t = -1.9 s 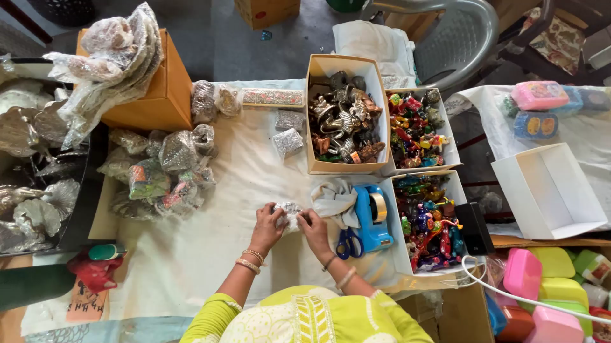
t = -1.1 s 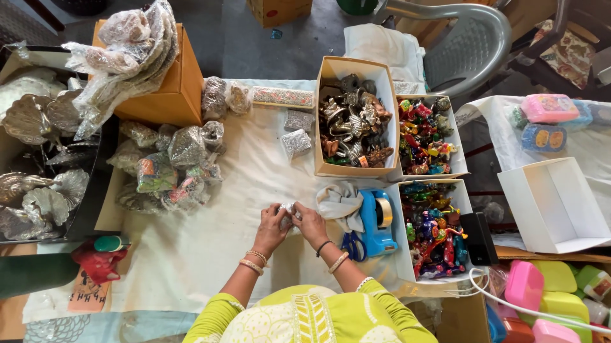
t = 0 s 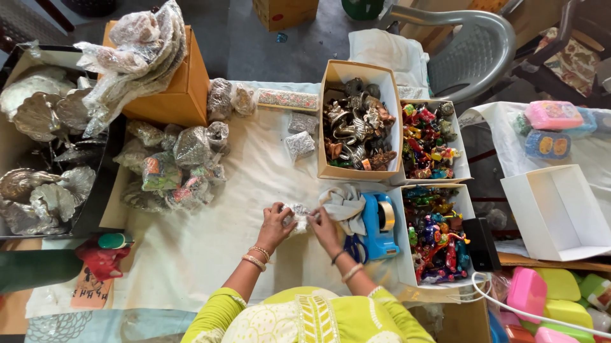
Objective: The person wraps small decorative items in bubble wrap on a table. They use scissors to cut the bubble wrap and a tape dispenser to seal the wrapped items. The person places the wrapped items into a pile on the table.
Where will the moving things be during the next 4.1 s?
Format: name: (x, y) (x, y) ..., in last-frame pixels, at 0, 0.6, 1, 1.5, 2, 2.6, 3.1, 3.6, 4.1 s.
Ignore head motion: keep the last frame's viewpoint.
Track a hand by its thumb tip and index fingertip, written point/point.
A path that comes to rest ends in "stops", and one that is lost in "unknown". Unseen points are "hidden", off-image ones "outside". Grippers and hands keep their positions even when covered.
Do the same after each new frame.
small bubble-wrapped ornament: (297, 216) (293, 214) (296, 216) (292, 212) (256, 154) (250, 129) (247, 126) (247, 127) (245, 133)
left hand: (296, 225)/(293, 214) (281, 211)/(284, 197) (292, 219)/(292, 211) (287, 214)/(287, 209) (257, 158)/(253, 155) (250, 131)/(241, 129) (253, 134)/(240, 130) (254, 138)/(231, 142) (271, 177)/(259, 164)
right hand: (304, 221)/(309, 217) (304, 228)/(303, 215) (313, 217)/(307, 213) (312, 214)/(304, 205) (297, 234)/(296, 218) (297, 230)/(296, 214) stops

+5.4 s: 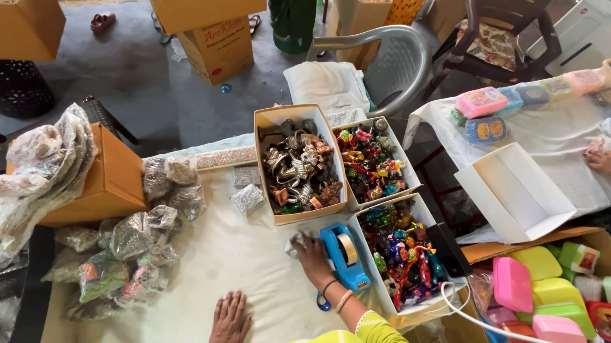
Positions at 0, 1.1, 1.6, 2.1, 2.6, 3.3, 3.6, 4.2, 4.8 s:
white wiping cloth: (296, 245) (266, 281) (281, 282) (283, 278) (284, 278) (283, 280) (284, 281) (284, 280) (292, 269)
white and silver figurine in bubble wrap: (133, 235) (133, 235) (133, 235) (133, 235) (133, 235) (137, 233) (138, 232) (137, 228) (121, 230)
left hand: (250, 316)/(243, 293) (251, 314)/(243, 292) (239, 315)/(237, 296) (202, 266)/(202, 260) (133, 255)/(112, 239) (138, 248)/(113, 231) (139, 246)/(113, 224) (156, 231)/(118, 222) (140, 235)/(97, 230)
right hand: (301, 255)/(294, 240) (285, 294)/(270, 288) (289, 294)/(277, 284) (286, 299)/(278, 284) (287, 300)/(279, 284) (288, 301)/(280, 285) (288, 301)/(280, 284) (286, 300)/(280, 284) (290, 289)/(290, 271)

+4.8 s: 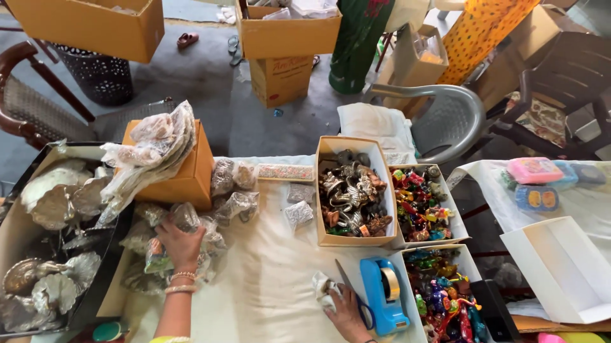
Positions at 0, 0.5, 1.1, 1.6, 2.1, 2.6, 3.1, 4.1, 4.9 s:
white and silver figurine in bubble wrap: (184, 218) (184, 220) (292, 277) (304, 270) (301, 274) stops
bubble-wrapped ornament with orange patch: (210, 244) (210, 244) (210, 244) (203, 234) (198, 230) (200, 229) (192, 230) (192, 235) (195, 238)
left hand: (202, 225)/(168, 214) (200, 231)/(170, 213) (293, 290)/(275, 261) (219, 237)/(200, 222) (212, 236)/(194, 221) (212, 232)/(201, 221) (197, 231)/(194, 226) (207, 236)/(207, 226) (245, 213)/(245, 186)
right hand: (326, 308)/(329, 289) (311, 296)/(315, 276) (301, 296)/(305, 268) (313, 286)/(317, 269) (312, 289)/(313, 271) stops

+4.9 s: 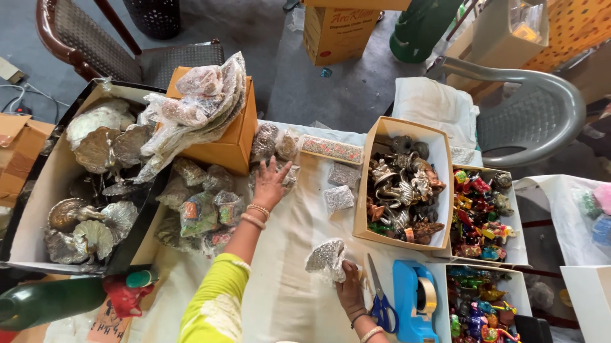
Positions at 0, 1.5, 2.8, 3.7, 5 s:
white and silver figurine in bubble wrap: (327, 259) (327, 255) (332, 256) (326, 264) (339, 280)
bubble-wrapped cylindrical cup: (280, 172) (308, 158) (306, 164) stops
left hand: (283, 188)/(289, 160) (304, 176)/(291, 165) (320, 254)/(326, 258) (312, 259)/(307, 248) (336, 277)/(333, 252)
right hand: (337, 277)/(341, 261) (340, 276)/(342, 259) (339, 266)/(346, 254) (339, 276)/(340, 273) (352, 260)/(351, 263)

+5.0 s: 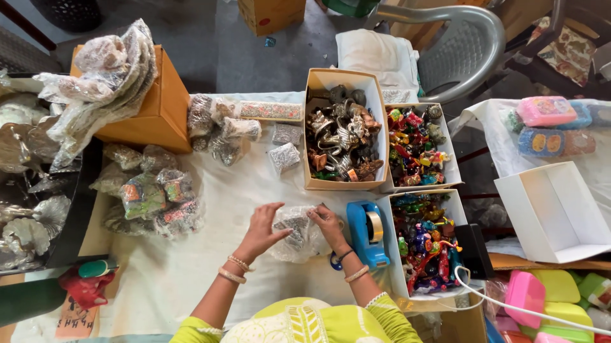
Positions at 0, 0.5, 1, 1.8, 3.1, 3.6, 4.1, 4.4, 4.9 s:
white and silver figurine in bubble wrap: (296, 232) (298, 225) (285, 216) (288, 211) stops
left hand: (289, 227)/(281, 204) (275, 210)/(278, 201) (251, 217)/(269, 210) (283, 212)/(281, 210) (296, 225)/(291, 211) (300, 227)/(296, 207) (299, 225)/(302, 214) stops
right hand: (309, 213)/(309, 216) (319, 219)/(311, 214) (295, 218)/(303, 202) (292, 224)/(307, 205) (308, 216)/(311, 209) (302, 219)/(305, 207) (316, 233)/(324, 223) (308, 241)/(312, 226) (305, 242)/(303, 236)

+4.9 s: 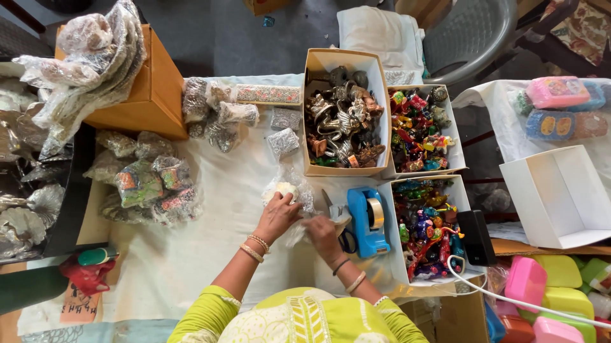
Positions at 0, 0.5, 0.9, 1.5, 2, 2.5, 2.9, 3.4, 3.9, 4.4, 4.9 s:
left hand: (300, 215)/(301, 204) (286, 213)/(300, 204) (289, 211)/(297, 200) (294, 208)/(297, 200) (294, 213)/(299, 201) (297, 217)/(303, 204) (298, 221)/(303, 207) (300, 224)/(299, 201) (304, 233)/(297, 208) (296, 234)/(292, 208) (260, 229)/(262, 219)
right hand: (306, 230)/(303, 224) (300, 213)/(294, 205) (302, 216)/(303, 200) (314, 210)/(325, 191) (311, 213)/(312, 210) (313, 214)/(315, 212) (317, 215)/(321, 210) (303, 216)/(304, 209) (301, 212)/(302, 207) (305, 213)/(287, 205) (309, 209)/(284, 202)

